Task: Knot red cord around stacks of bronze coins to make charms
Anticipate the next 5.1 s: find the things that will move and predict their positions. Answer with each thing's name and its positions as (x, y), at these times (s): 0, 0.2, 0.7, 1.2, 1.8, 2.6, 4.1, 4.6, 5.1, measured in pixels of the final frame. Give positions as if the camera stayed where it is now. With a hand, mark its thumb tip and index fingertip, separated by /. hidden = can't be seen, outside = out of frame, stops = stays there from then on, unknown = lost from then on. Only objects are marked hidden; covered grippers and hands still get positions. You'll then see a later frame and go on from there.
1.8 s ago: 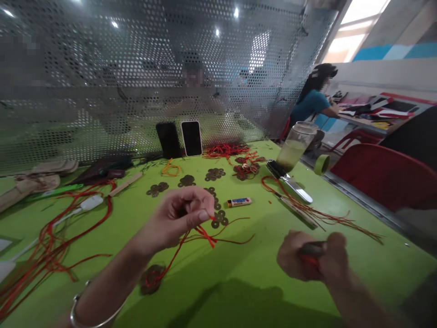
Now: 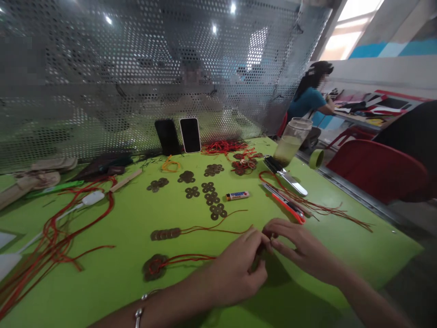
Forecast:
round coin charm with red cord: (155, 267) (157, 267) (177, 261) (172, 262) (167, 259) (168, 259) (166, 269) (161, 270) (154, 271)
left hand: (261, 264)/(272, 258) (265, 270)/(275, 259) (171, 293)/(180, 255) (168, 303)/(174, 263) (170, 310)/(181, 269) (166, 308)/(179, 268) (160, 282)/(169, 266) (149, 271)/(156, 272) (148, 262)/(158, 260)
right hand: (269, 241)/(264, 240) (269, 248)/(273, 256) (274, 243)/(275, 251) (282, 241)/(282, 247) (243, 271)/(226, 252) (246, 303)/(231, 258) (210, 274)/(203, 259) (173, 271)/(177, 269) (196, 259)/(203, 266)

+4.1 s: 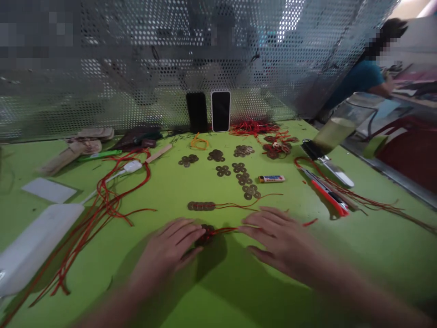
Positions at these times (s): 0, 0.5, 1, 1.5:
round coin charm with red cord: (205, 234) (195, 246) (187, 238) (197, 226)
left hand: (200, 244)/(206, 232) (191, 233)/(195, 235) (187, 225)/(194, 226) (196, 236)/(197, 224)
right hand: (249, 245)/(241, 231) (211, 236)/(212, 236) (231, 230)/(236, 237) (243, 232)/(246, 237)

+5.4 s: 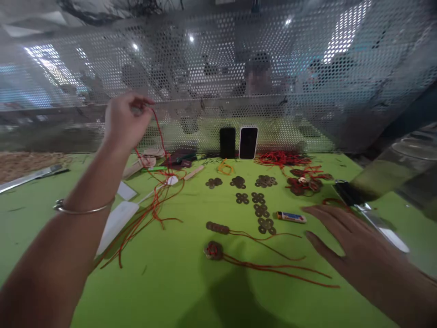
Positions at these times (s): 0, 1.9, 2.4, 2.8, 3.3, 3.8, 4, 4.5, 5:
long red cord: (159, 129) hidden hidden hidden (196, 234) (188, 258) (186, 244) (185, 237) (186, 239)
bronze coin: hidden hidden hidden hidden hidden hidden hidden (245, 199) (232, 193)
left hand: (148, 109)/(150, 103) (187, 202)/(188, 194) (222, 206)/(224, 196) (251, 217)/(253, 203) (209, 194)/(211, 196) (226, 204)/(226, 194) (224, 190)/(223, 192) (218, 189)/(216, 195) (219, 191)/(218, 197)

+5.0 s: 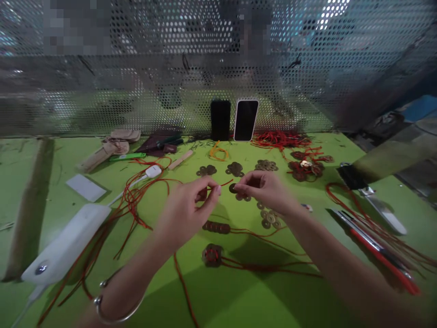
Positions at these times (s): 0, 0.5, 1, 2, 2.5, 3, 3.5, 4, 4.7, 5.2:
long red cord: (178, 269) (182, 276) (181, 282) (185, 263) (231, 254) (190, 249) (187, 234) (190, 274) (221, 244) (200, 242)
bronze coin: (234, 189) (232, 193) (232, 208) (167, 197) (165, 244) hidden hidden hidden (164, 229) (158, 228)
left hand: (219, 191)/(217, 197) (225, 201)/(222, 208) (230, 201)/(231, 204) (170, 193)/(168, 193) (168, 239)/(167, 242) (162, 227)/(169, 221) (145, 223)/(151, 217) (155, 225)/(157, 220) (160, 228)/(159, 227) (152, 229)/(152, 226)
right hand: (232, 186)/(235, 189) (235, 195)/(241, 194) (231, 212)/(240, 195) outside (244, 230)/(236, 226) (217, 211)/(213, 210) (256, 257)/(249, 260) outside (310, 265)/(283, 261) (319, 280)/(302, 272)

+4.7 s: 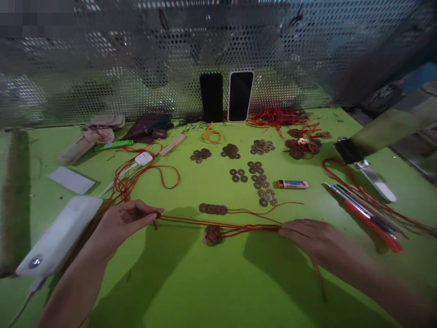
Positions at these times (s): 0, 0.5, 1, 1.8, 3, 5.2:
long red cord: (218, 225) (197, 224) (197, 226) (224, 231) (266, 203) (298, 199)
bronze coin: (158, 215) (151, 215) (149, 213) (145, 211) (177, 200) hidden
right hand: (305, 236)/(279, 235) (313, 249)/(296, 243) (314, 257)/(306, 251) (314, 246)/(309, 246) (308, 193)/(303, 196) (280, 259)/(258, 206)

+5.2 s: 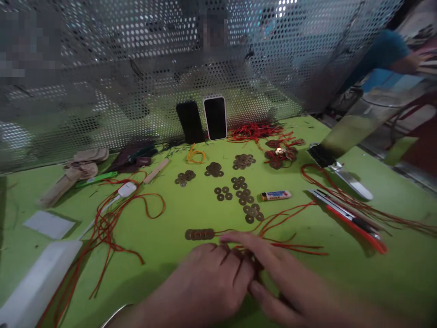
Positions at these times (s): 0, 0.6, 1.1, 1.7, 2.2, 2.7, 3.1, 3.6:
long red cord: (273, 220) (266, 222) (264, 221) (265, 222) (265, 232) (265, 232) (265, 222) (267, 223)
bronze coin: hidden hidden (233, 241) (234, 240) (236, 281) (236, 269) (241, 245) (248, 237)
bronze coin: (221, 198) (221, 198) (221, 198) (221, 198) (221, 198) (222, 197) (234, 214) (240, 245)
left hand: (240, 267)/(244, 272) (235, 252)/(236, 256) (239, 253)/(235, 241) (239, 247)/(238, 252) (219, 202)/(222, 193) (222, 199)/(222, 197) (234, 214)/(233, 215) (245, 248)/(243, 249)
right hand: (261, 290)/(232, 235) (245, 248)/(247, 262) (244, 246)/(244, 258) (249, 242)/(244, 248) (249, 278)/(249, 289) (248, 269)/(240, 276) (252, 249)/(244, 251) (251, 249)/(244, 252)

